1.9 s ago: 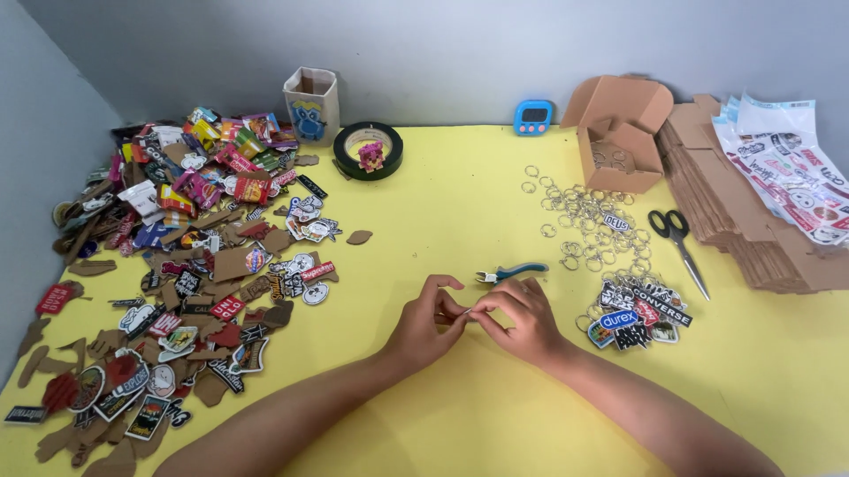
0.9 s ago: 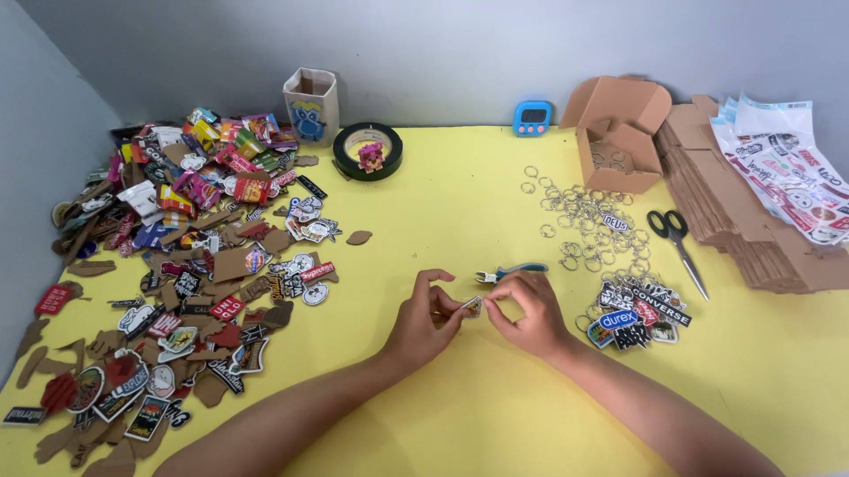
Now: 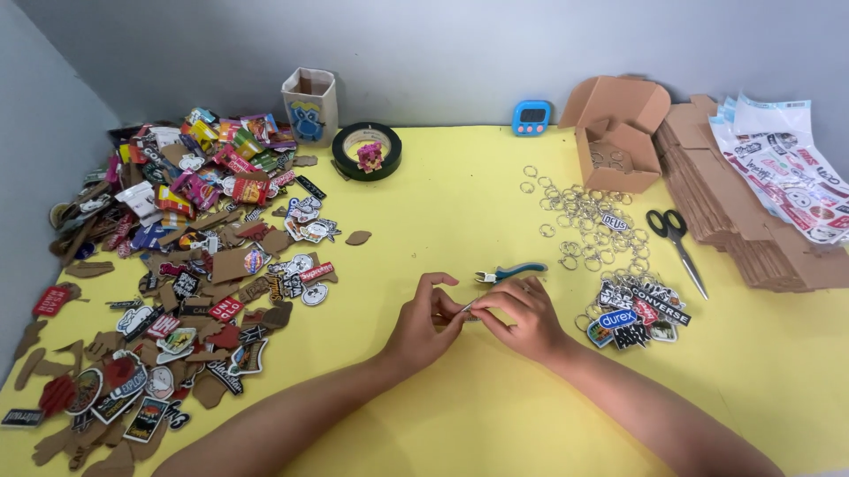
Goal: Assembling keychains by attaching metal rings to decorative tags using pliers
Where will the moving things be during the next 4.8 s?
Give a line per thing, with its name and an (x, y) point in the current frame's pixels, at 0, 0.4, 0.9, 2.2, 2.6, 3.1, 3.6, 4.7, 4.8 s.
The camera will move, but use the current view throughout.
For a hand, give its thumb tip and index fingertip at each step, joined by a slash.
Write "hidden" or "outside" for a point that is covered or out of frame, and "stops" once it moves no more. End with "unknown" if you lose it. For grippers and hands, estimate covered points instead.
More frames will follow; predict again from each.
triangular printed cardboard tag: (468, 311) (464, 300) (457, 297) (465, 303) (472, 309) (472, 322) stops
left hand: (466, 319)/(455, 288) (457, 306)/(449, 290) (451, 292)/(459, 285) (467, 310)/(463, 305) (467, 317)/(456, 289) (472, 325)/(458, 292) (467, 320)/(454, 285) (468, 322)/(461, 287) (468, 322)/(461, 287)
right hand: (478, 305)/(478, 306) (502, 300)/(500, 301) (467, 333)/(473, 331) (477, 307)/(476, 303) (483, 309)/(489, 312) (481, 307)/(486, 306) (487, 305)/(494, 305) (476, 313)/(480, 313) (481, 302)/(486, 304)

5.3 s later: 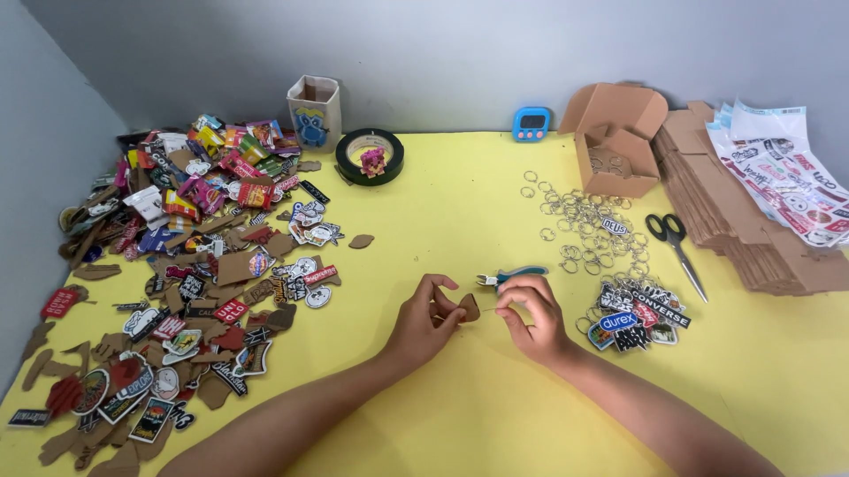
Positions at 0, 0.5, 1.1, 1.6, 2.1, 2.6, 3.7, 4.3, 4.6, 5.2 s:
triangular printed cardboard tag: (468, 309) (466, 296) (460, 297) (469, 305) (473, 311) (474, 324) stops
thin toothpick: (492, 310) (470, 333) (456, 316) (457, 302) (458, 308) (457, 317) (494, 310) (569, 281) (579, 285) (579, 285)
left hand: (460, 314)/(452, 290) (454, 298)/(449, 287) (446, 292)/(464, 287) (467, 309)/(466, 301) (470, 313)/(470, 305) (472, 328)/(461, 299) (473, 325)/(462, 306) (473, 329)/(466, 313) stops
right hand: (499, 307)/(499, 305) (472, 338)/(475, 336) (471, 330)/(474, 328) (487, 312)/(489, 313) (488, 307)/(489, 309) (477, 315)/(482, 313) (497, 305)/(499, 303) (573, 267)/(568, 259) (578, 255)/(577, 244) (581, 250)/(582, 244)

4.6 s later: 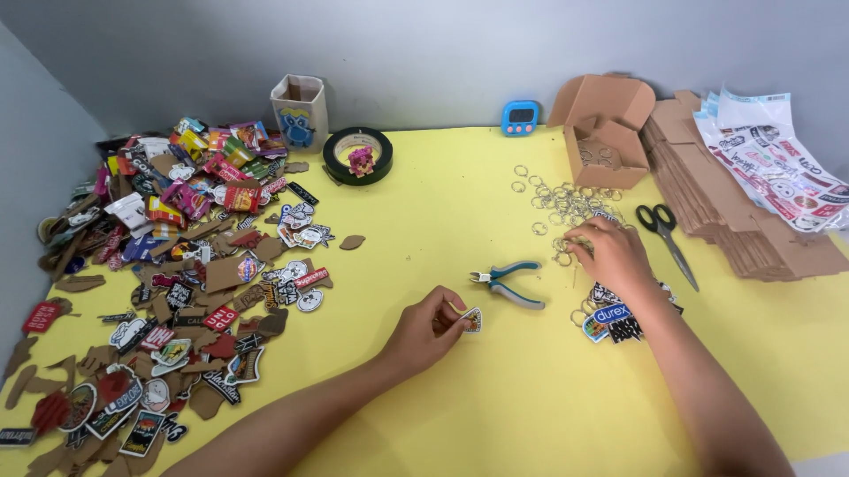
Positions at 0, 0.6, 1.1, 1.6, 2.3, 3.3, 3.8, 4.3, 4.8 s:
triangular printed cardboard tag: (471, 321) (471, 322) (475, 337) stops
metal key ring with chain: (570, 245) (567, 241) (518, 280) (484, 316) (480, 316) (474, 319) (471, 315) (473, 319) (472, 323)
left hand: (468, 325)/(461, 312) (468, 328)/(464, 311) (472, 339)/(475, 319) (481, 337)/(478, 322) (477, 330)/(474, 325) (472, 327)/(470, 324) (470, 322)/(462, 313) (472, 329)/(466, 321) (471, 329)/(466, 323)
right hand: (570, 248)/(569, 237) (573, 243)/(573, 237) (526, 276)/(525, 274) (489, 307)/(488, 302) (483, 310)/(479, 300) (484, 312)/(473, 302) (480, 319)/(473, 317) (481, 322)/(477, 322) (483, 316)/(480, 324)

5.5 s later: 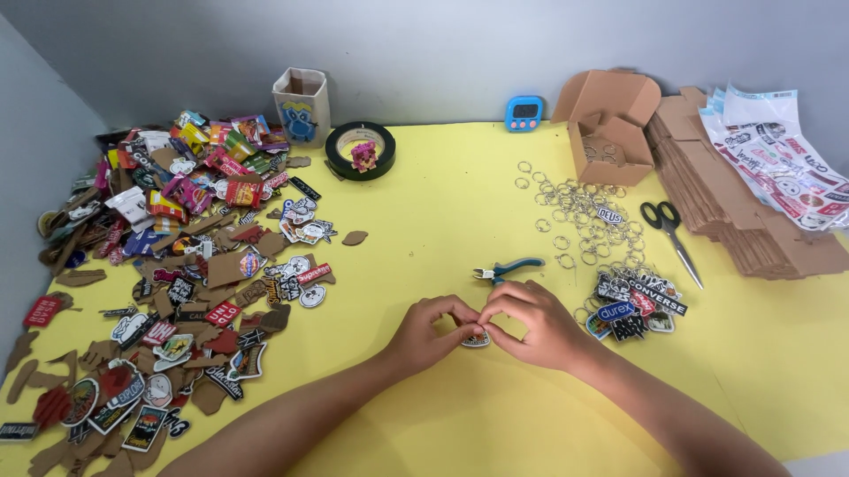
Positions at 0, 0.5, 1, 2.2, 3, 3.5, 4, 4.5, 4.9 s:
teal-handled pliers: (500, 273) (500, 273) (501, 276) (497, 316) stops
left hand: (482, 332)/(480, 322) (474, 321)/(476, 319) (469, 314)/(469, 310) (465, 315)/(465, 312) (463, 313)/(476, 314) (466, 317)/(473, 321) (464, 315)/(466, 327) (463, 316)/(471, 331) (465, 320)/(470, 334)
right hand: (485, 323)/(481, 321) (485, 317)/(479, 314) (507, 297)/(506, 262) (490, 320)/(498, 317) (509, 314)/(505, 306) (510, 314)/(507, 308) (508, 315)/(503, 307) stops

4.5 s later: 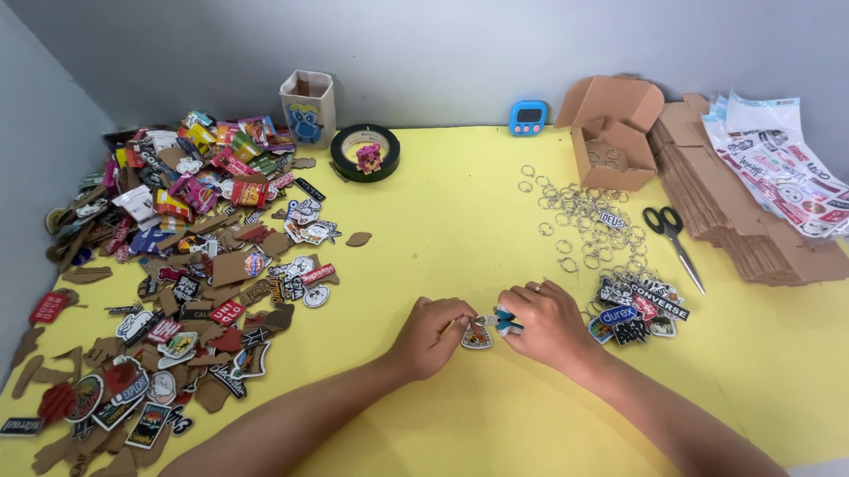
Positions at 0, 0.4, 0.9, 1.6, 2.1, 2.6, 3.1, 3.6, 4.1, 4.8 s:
teal-handled pliers: (504, 321) (505, 321) (503, 323) (504, 325) (505, 326) (505, 328) (506, 302) (512, 286) stops
left hand: (467, 317)/(475, 332) (469, 321)/(474, 335) (470, 326)/(462, 339) (467, 325)/(463, 341) (469, 328)/(462, 341) (468, 335)/(461, 348) (468, 327)/(461, 342) (473, 322)/(469, 336) (473, 320)/(472, 323) (471, 311)/(467, 303)
right hand: (511, 317)/(507, 313) (508, 317)/(504, 311) (507, 318)/(502, 312) (507, 321)/(501, 315) (508, 321)/(502, 317) (518, 306)/(511, 319) (501, 317)/(501, 286) (484, 329)/(476, 310) (482, 325)/(481, 319) (483, 321)/(483, 312)

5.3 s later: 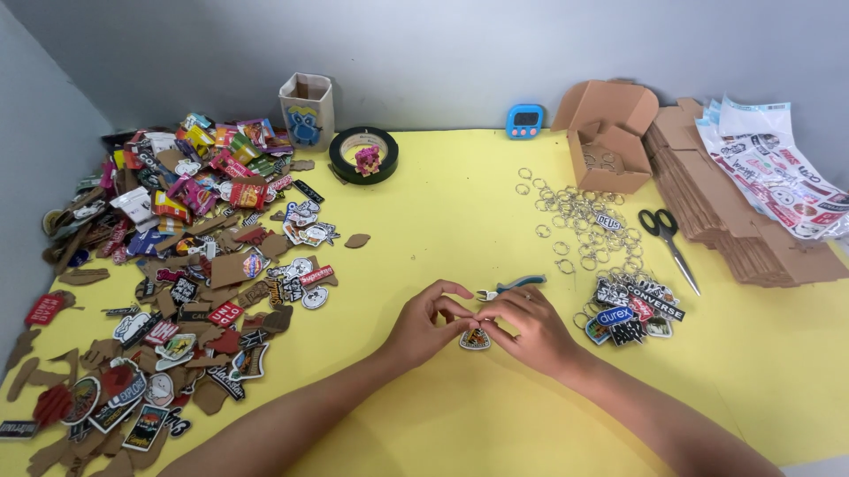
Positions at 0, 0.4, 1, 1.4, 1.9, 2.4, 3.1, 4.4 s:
triangular printed cardboard tag: (474, 338) (475, 337) (475, 336) (474, 337) (474, 336) (474, 334) (469, 325) (457, 318)
metal key ring with chain: (475, 319) (473, 310) (473, 312) (474, 311) (477, 315) (492, 308) (478, 316) (481, 310)
left hand: (475, 327)/(469, 299) (473, 317)/(466, 295) (472, 315)/(462, 303) (471, 313)/(459, 304) (474, 315)/(464, 306) (472, 347)/(467, 321) (469, 333)/(467, 324) (466, 319)/(461, 317)

